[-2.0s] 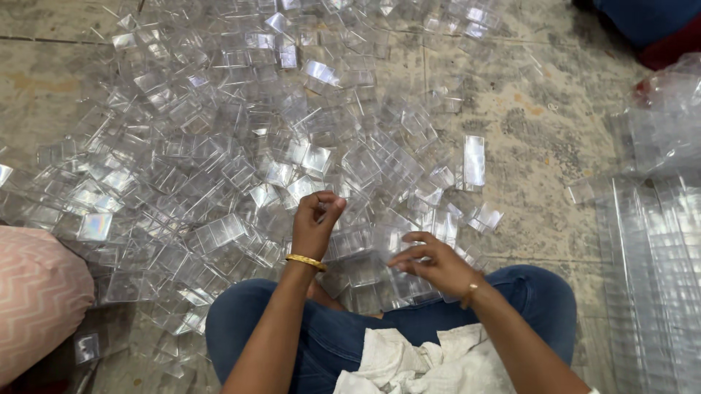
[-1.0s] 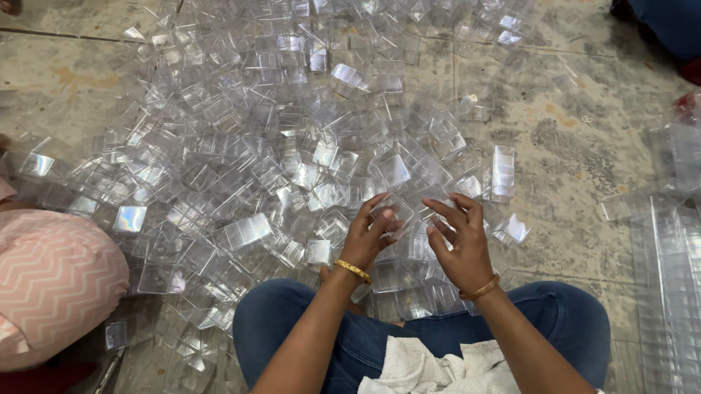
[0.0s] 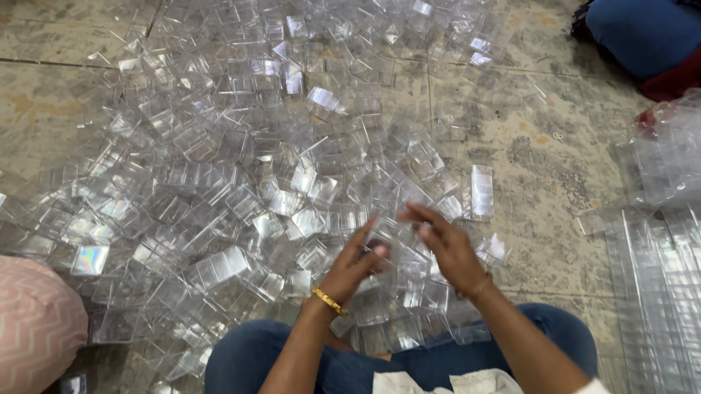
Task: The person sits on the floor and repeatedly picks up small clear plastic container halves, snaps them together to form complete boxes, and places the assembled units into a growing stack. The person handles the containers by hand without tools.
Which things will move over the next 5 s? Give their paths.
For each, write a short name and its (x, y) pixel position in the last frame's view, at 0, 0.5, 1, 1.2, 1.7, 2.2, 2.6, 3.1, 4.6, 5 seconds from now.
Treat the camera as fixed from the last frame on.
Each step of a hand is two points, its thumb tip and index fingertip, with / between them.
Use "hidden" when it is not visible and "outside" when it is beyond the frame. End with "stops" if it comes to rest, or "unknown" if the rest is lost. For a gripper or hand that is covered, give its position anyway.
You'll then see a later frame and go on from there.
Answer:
stack of nested clear plastic containers: (383, 235) (346, 219) (349, 217) (351, 217) (360, 216) (361, 216) (366, 222) (385, 244) (349, 229) (351, 224)
clear plastic container half: hidden hidden hidden hidden hidden (419, 213) (414, 201) (390, 221) hidden hidden
left hand: (379, 250)/(371, 216) (343, 223)/(339, 203) (341, 218)/(342, 202) (344, 219)/(342, 202) (349, 220)/(347, 202) (355, 221)/(352, 202) (367, 229)/(359, 206) (386, 247)/(383, 225) (316, 221)/(364, 212) (317, 220)/(357, 206)
right hand: (418, 230)/(410, 204) (377, 183)/(388, 158) (382, 223)/(385, 190) (387, 232)/(393, 192) (392, 237)/(394, 196) (407, 240)/(410, 197) (410, 230)/(414, 183) (415, 244)/(366, 227) (409, 253)/(415, 224) (414, 259)/(423, 236)

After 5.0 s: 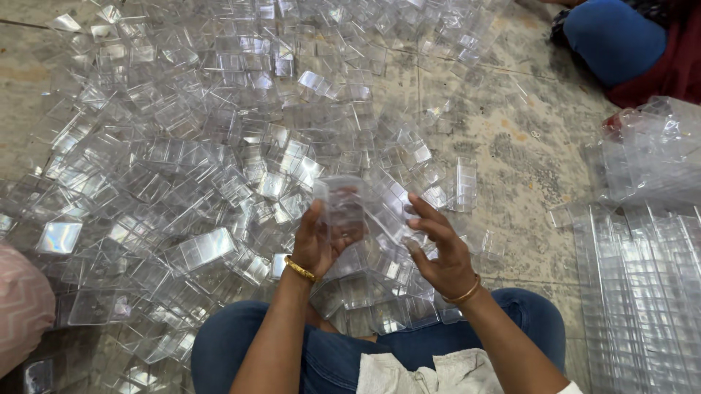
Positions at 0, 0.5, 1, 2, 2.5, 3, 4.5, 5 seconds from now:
stack of nested clear plastic containers: (343, 208) (375, 222) (397, 235) (288, 188) (262, 193) (208, 190) (172, 199) (235, 177)
left hand: (310, 202)/(348, 191) (368, 228)/(369, 200) (386, 250)/(382, 216) (276, 200)/(281, 183) (240, 206)/(251, 189) (184, 214)/(192, 192) (141, 226)/(153, 195) (204, 188)/(215, 173)
right hand: (404, 243)/(415, 220) (423, 241)/(444, 202) (410, 237)/(417, 212) (477, 210)/(485, 199) (350, 231)/(350, 193) (374, 241)/(375, 212) (303, 290)/(287, 278) (256, 277)/(256, 259)

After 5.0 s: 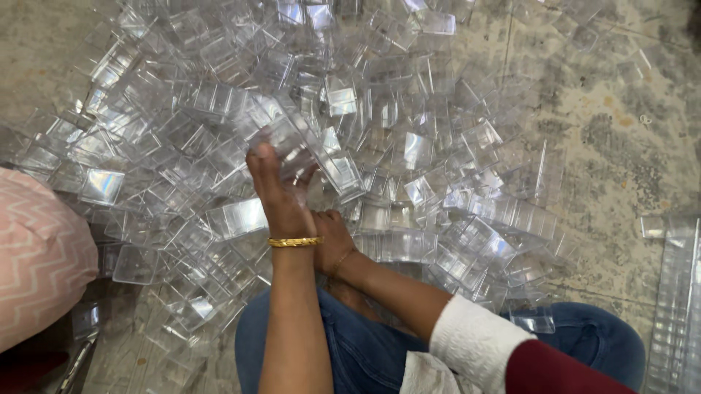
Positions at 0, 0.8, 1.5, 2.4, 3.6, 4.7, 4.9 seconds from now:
stack of nested clear plastic containers: (287, 140) (310, 143) (402, 184) (414, 202) (324, 152) (411, 193) (381, 160)
left hand: (254, 152)/(265, 132) (289, 147)/(287, 124) (399, 176)/(390, 165) (414, 196)/(410, 164) (294, 147)/(282, 129) (399, 192)/(399, 158) (369, 164)/(359, 132)
right hand: (295, 244)/(295, 224) (336, 253)/(348, 215) (499, 184)/(518, 149) (442, 201)/(449, 165) (387, 179)/(405, 148) (432, 183)/(439, 151) (484, 180)/(493, 151)

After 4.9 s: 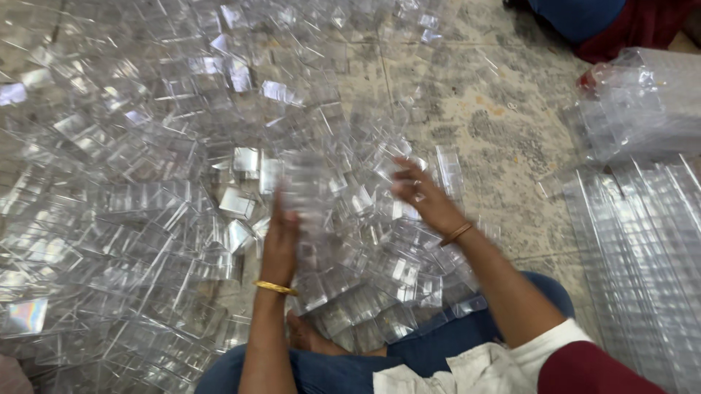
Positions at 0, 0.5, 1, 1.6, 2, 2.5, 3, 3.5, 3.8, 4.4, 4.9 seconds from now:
stack of nested clear plastic containers: (305, 202) (252, 187) (244, 182) (255, 188) (286, 218) (382, 279) (529, 250) (580, 279) outside outside outside
left hand: (292, 209)/(280, 184) (242, 211)/(225, 182) (230, 212)/(218, 191) (243, 205)/(228, 177) (271, 212)/(260, 182) (362, 282)/(350, 240) (348, 267)/(346, 236) (284, 261)/(274, 243) (274, 264)/(264, 247) (283, 263)/(272, 248) (287, 265)/(277, 254)
right hand: (397, 191)/(400, 165) (405, 229)/(409, 200) (460, 236)/(464, 215) (422, 282)/(422, 234) (413, 310)/(402, 252) (389, 332)/(398, 269) (481, 269)/(484, 249) (536, 279)/(562, 275) (632, 262)/(657, 271) (693, 280)/outside (526, 187)/(546, 158)

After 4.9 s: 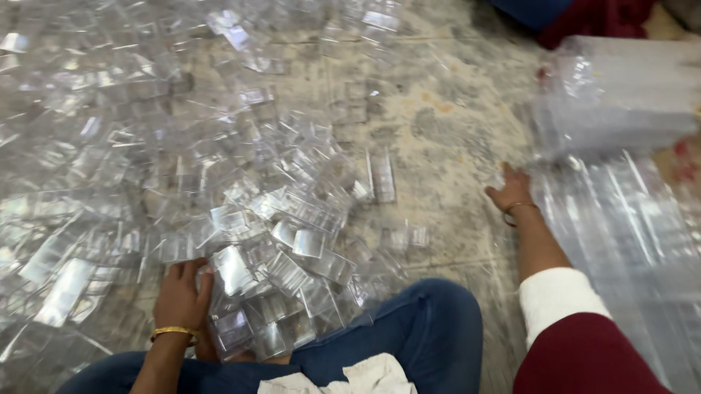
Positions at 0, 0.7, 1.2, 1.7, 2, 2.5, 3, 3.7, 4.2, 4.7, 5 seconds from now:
clear plastic container half: hidden hidden hidden hidden hidden hidden hidden hidden (295, 309) (287, 290) (291, 289)
clear plastic container half: hidden hidden hidden hidden hidden hidden hidden hidden hidden (370, 251) (351, 265)
left hand: (211, 268)/(206, 257) (223, 260)/(211, 246) (304, 294)/(292, 284) (331, 290)/(318, 250) (338, 305)/(337, 264) (330, 286)/(331, 247) (320, 285)/(335, 250) (280, 268)/(279, 245) (285, 303)/(283, 281) (275, 281)/(279, 273) (269, 277)/(282, 273)
right hand: (473, 187)/(496, 155) (395, 219)/(384, 201) (383, 249)/(371, 221) (374, 298)/(354, 257) (370, 304)/(355, 258) (351, 305)/(337, 265) (347, 308)/(328, 259) (335, 304)/(333, 260) (345, 300)/(350, 270) (365, 279)/(381, 228) (343, 282)/(358, 243)

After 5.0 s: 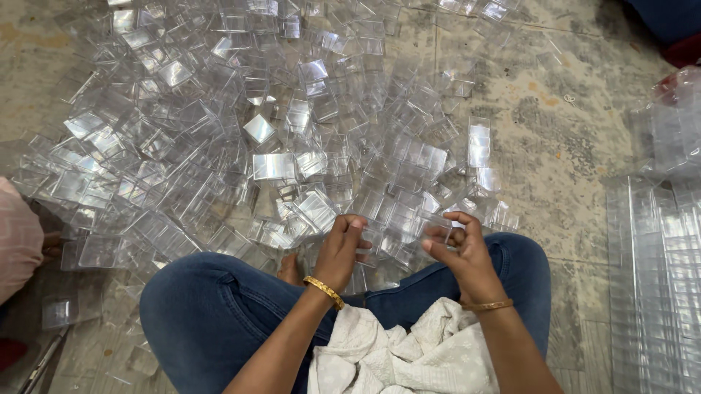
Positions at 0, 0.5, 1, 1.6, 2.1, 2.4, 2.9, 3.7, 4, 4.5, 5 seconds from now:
clear plastic container half: (373, 241) (371, 243) (381, 252) (359, 233) (367, 222) (363, 225) (372, 226) (406, 250) (396, 237) (392, 225) (347, 212)
clear plastic container half: (438, 231) (430, 227) (407, 238) (378, 272) (596, 273) (584, 318) hidden hidden hidden hidden hidden
clear plastic container half: hidden hidden hidden (503, 218) (503, 218) (503, 218) (489, 207) (423, 243) (408, 240) (401, 232) (488, 269)
left hand: (357, 223)/(364, 225) (345, 216)/(372, 226) (364, 225)/(389, 227) (356, 234)/(345, 200) (363, 219)/(359, 205) (357, 224)/(352, 206) (372, 229)/(362, 207) (406, 256)/(394, 233) (380, 226)/(389, 235) (386, 232)/(378, 207) (350, 212)/(336, 193)
right hand: (430, 245)/(447, 212) (431, 235)/(433, 208) (411, 245)/(409, 216) (364, 292)/(385, 236) (565, 277)/(618, 269) (567, 306)/(605, 309) (478, 223)/(507, 199) (454, 257)/(439, 219) (561, 272)/(566, 251) (516, 254)/(525, 236) (474, 287)/(496, 251)

